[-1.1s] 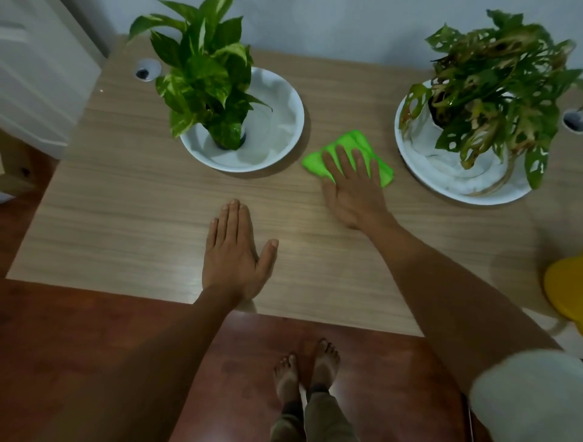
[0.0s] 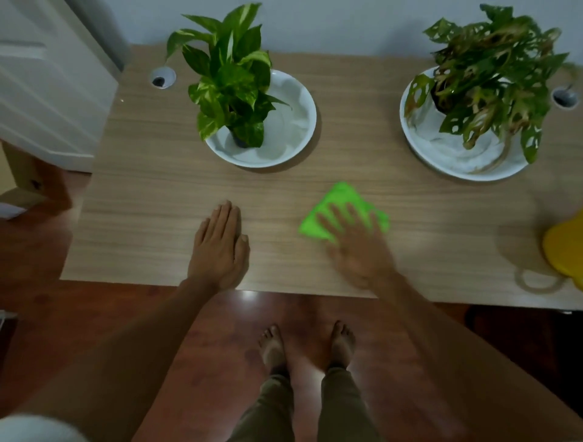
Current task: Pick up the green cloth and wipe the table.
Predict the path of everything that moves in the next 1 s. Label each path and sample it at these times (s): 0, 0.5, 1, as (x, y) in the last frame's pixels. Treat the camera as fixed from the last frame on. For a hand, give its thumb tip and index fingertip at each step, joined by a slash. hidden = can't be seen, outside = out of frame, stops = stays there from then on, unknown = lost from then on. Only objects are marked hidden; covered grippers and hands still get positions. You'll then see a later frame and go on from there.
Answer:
green cloth: (343, 212) (236, 239) (193, 247)
left hand: (242, 237)/(233, 208) (174, 207)/(190, 203) (171, 225)/(174, 226)
right hand: (328, 243)/(322, 215) (219, 257)/(208, 252) (215, 203)/(196, 226)

